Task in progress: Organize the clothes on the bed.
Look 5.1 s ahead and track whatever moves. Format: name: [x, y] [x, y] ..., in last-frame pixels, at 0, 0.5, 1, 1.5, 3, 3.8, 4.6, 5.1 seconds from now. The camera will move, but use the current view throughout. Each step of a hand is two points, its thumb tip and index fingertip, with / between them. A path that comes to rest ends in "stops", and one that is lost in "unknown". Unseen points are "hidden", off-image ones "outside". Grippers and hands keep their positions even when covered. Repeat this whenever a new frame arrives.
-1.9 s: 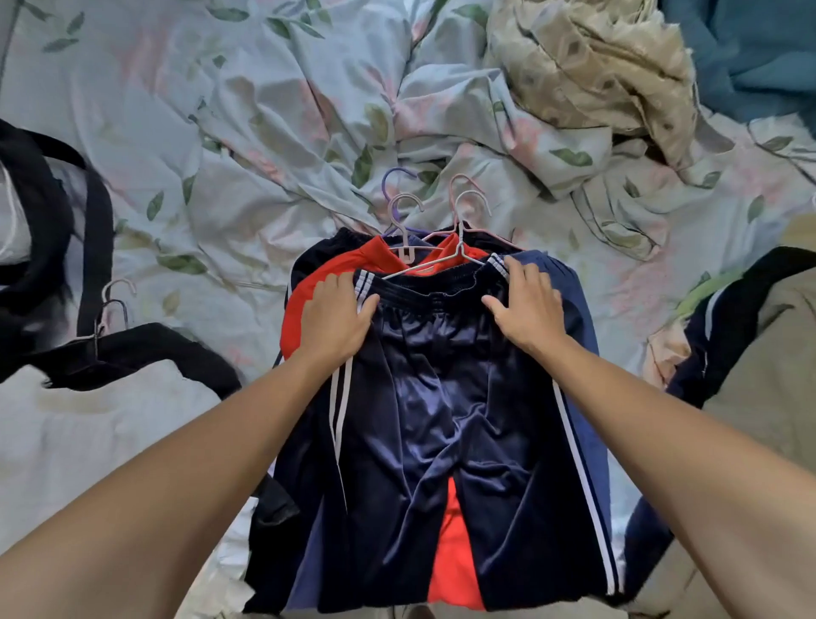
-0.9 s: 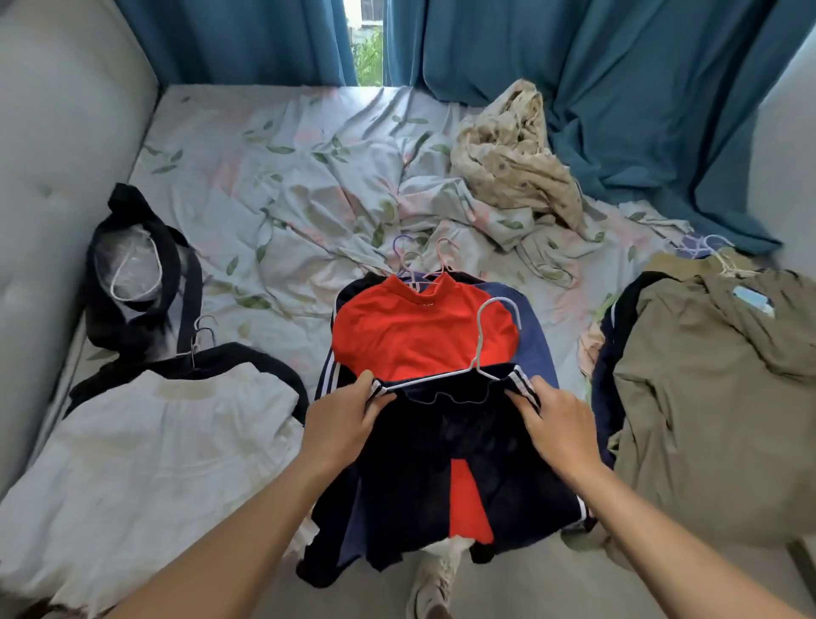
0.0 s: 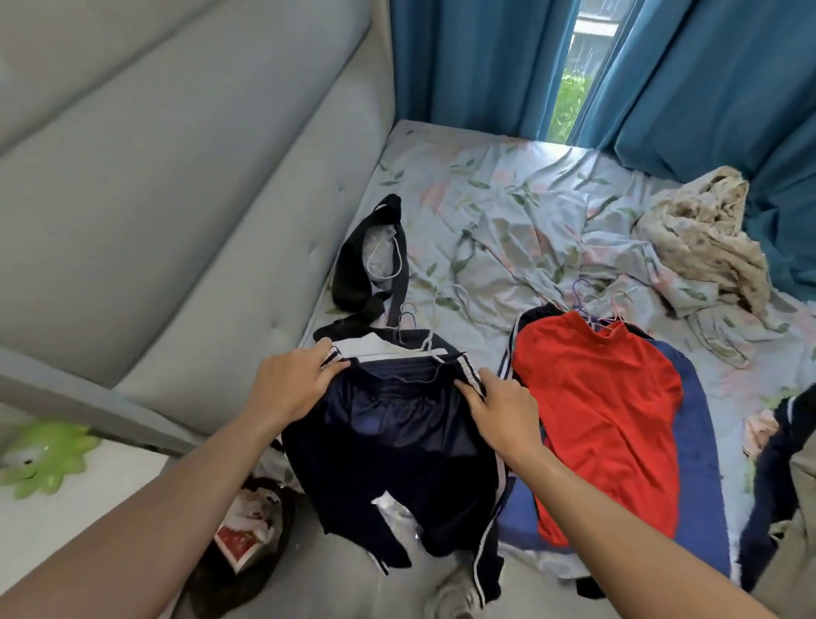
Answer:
shiny navy striped pants on white hanger: [398, 453] [396, 400] [395, 415] [390, 382] stops
red shirt on pink hanger: [599, 421] [599, 421] [599, 421] [599, 421] [694, 497] outside outside outside
left hand: [347, 361]/[326, 355] [362, 309]/[351, 309] [376, 337]/[370, 321] [467, 337]/[462, 319] [685, 437]/[658, 432] outside outside outside
right hand: [458, 382]/[486, 397] [445, 320]/[462, 331] [451, 343]/[460, 333] [525, 356]/[534, 339] [796, 473]/[803, 480] outside outside outside

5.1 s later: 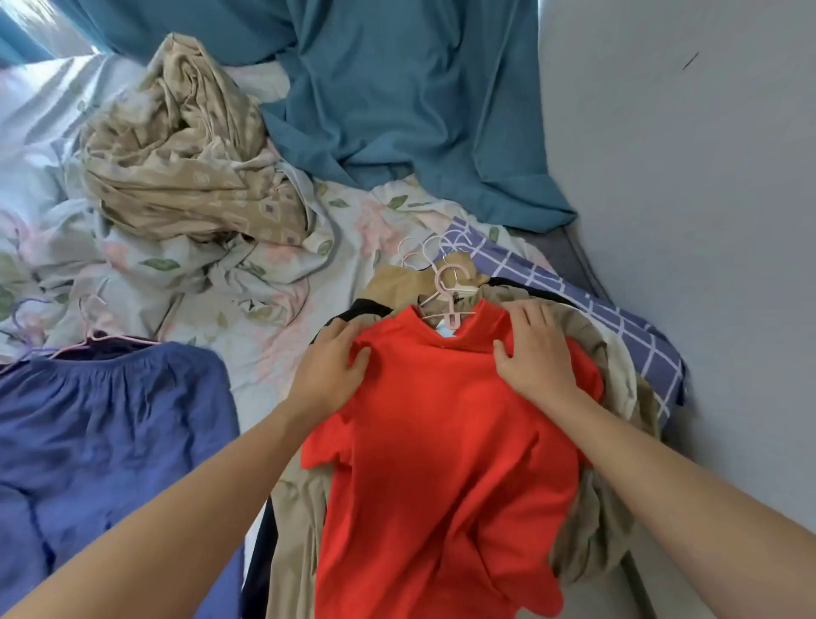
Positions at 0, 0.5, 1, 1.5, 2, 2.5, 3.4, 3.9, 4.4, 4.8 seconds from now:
red shirt on pink hanger: [444, 466] [447, 422] stops
blue pants on pink hanger: [108, 472] [108, 472] [108, 472] [85, 510] outside hidden hidden outside outside outside
left hand: [364, 352]/[377, 323] [206, 423]/[203, 397] [31, 433]/[15, 409] [8, 402]/[0, 406] outside unknown
right hand: [498, 348]/[508, 313] [319, 389]/[323, 351] [151, 404]/[156, 367] [169, 382]/[176, 380] [104, 477]/[118, 476] outside unknown

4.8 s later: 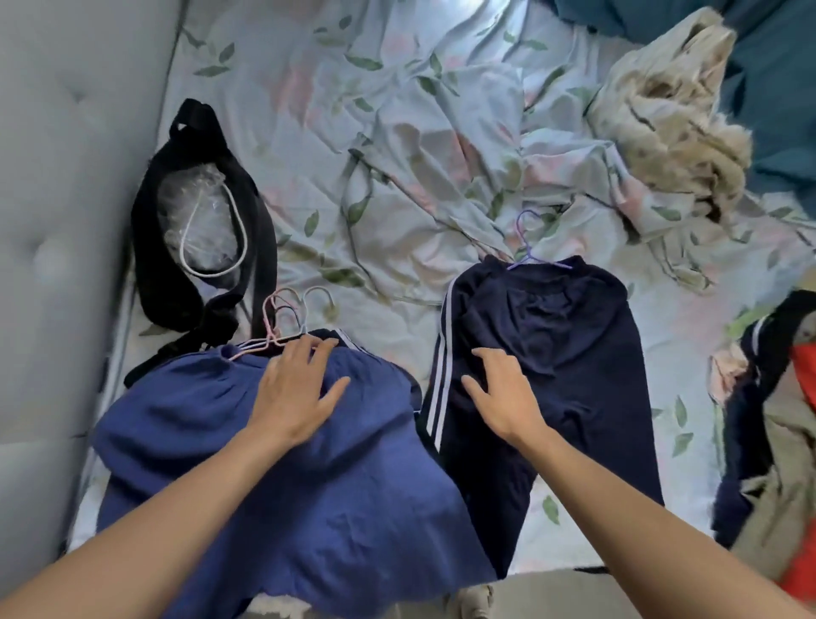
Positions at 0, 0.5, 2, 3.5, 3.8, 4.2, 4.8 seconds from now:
dark navy pants on purple hanger: [555, 383] [555, 383] [736, 464] hidden hidden hidden outside
left hand: [343, 378]/[328, 346] [501, 305]/[474, 272] [703, 353]/[619, 360] unknown
right hand: [467, 376]/[476, 352] [583, 334]/[591, 308] outside unknown

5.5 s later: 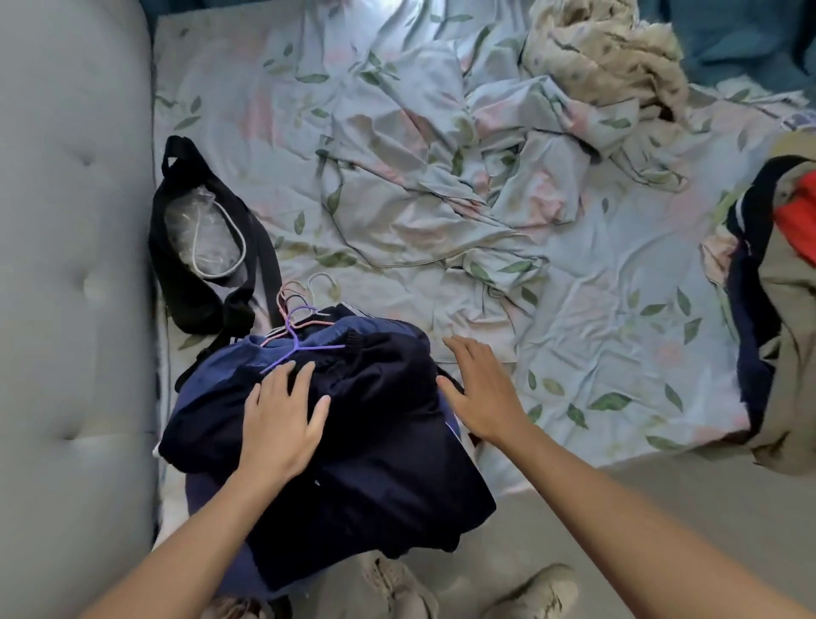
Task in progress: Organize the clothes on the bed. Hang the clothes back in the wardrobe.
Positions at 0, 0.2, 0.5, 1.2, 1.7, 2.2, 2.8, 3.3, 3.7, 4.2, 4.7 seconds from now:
red shirt on pink hanger: [798, 219] [798, 219] [798, 219] [798, 219] [798, 219] [798, 219] outside outside outside outside outside
khaki shirt on white hanger: [788, 332] [788, 332] [788, 332] [788, 332] [788, 332] [788, 332] [788, 332] outside outside outside outside
left hand: [325, 395]/[306, 365] [414, 384]/[394, 353] [593, 412]/[558, 370] outside outside outside outside outside outside unknown
right hand: [441, 375]/[448, 339] [497, 385]/[502, 355] [661, 422]/[661, 382] outside outside outside outside outside outside outside unknown

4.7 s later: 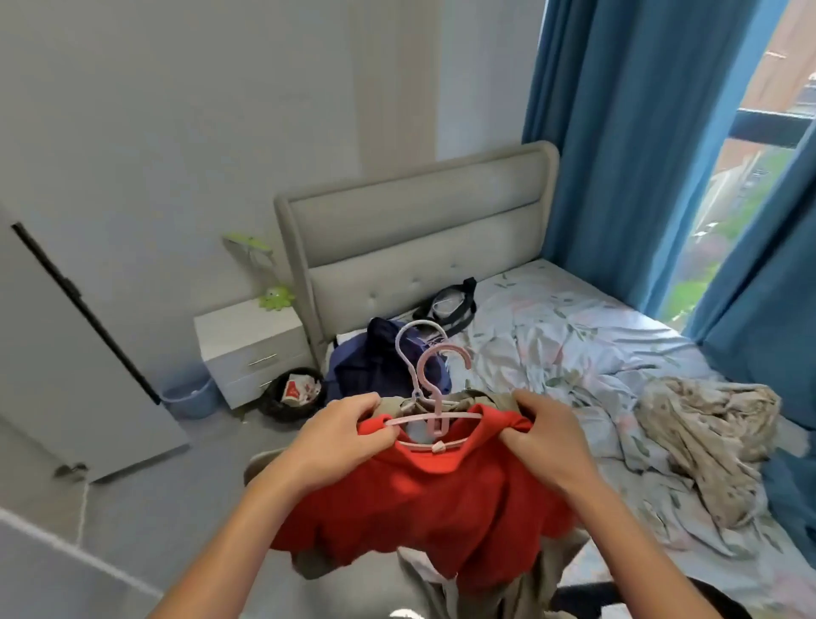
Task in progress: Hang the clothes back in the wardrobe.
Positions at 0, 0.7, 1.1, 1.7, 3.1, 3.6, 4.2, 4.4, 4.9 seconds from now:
red shirt on pink hanger: [433, 504] [256, 486] [173, 439] [128, 370] outside outside outside outside outside
khaki shirt on white hanger: [529, 581] [373, 473] [121, 406] [57, 377] outside outside outside outside outside
left hand: [395, 427]/[365, 427] [191, 405]/[178, 428] [104, 361]/[80, 391] [63, 315]/[41, 333] outside outside outside outside outside
right hand: [504, 432]/[522, 428] [282, 360]/[294, 355] [190, 317]/[198, 303] [96, 300]/[94, 288] outside outside outside outside outside

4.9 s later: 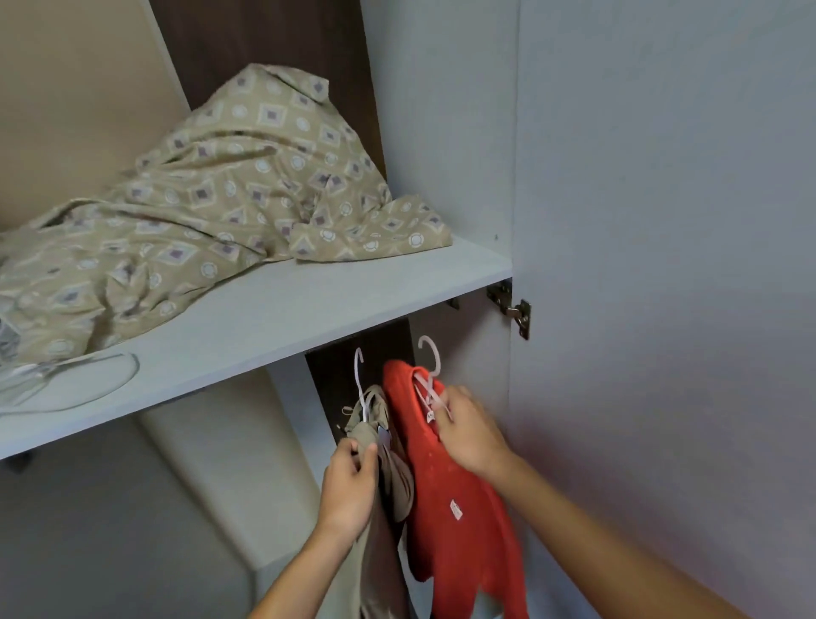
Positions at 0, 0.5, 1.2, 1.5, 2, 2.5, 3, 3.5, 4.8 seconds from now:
red shirt on pink hanger: [459, 504] [450, 464] [448, 447] [455, 453] [475, 444] [475, 436] [463, 391] [463, 391] hidden
khaki shirt on white hanger: [383, 523] [415, 500] [412, 493] [406, 499] [427, 484] [442, 464] [420, 448] [420, 448] hidden
left hand: [372, 444]/[362, 465] [374, 401]/[372, 415] [374, 378]/[374, 395] [374, 384]/[375, 396] [413, 374]/[415, 372] [403, 381]/[400, 378] [328, 422]/[317, 396] outside/[113, 608] unknown
right hand: [437, 403]/[442, 412] [421, 361]/[425, 365] [425, 348]/[431, 349] [435, 351]/[439, 349] [451, 362]/[451, 345] [441, 373]/[440, 355] [376, 407]/[381, 376] [287, 524]/[280, 480] unknown

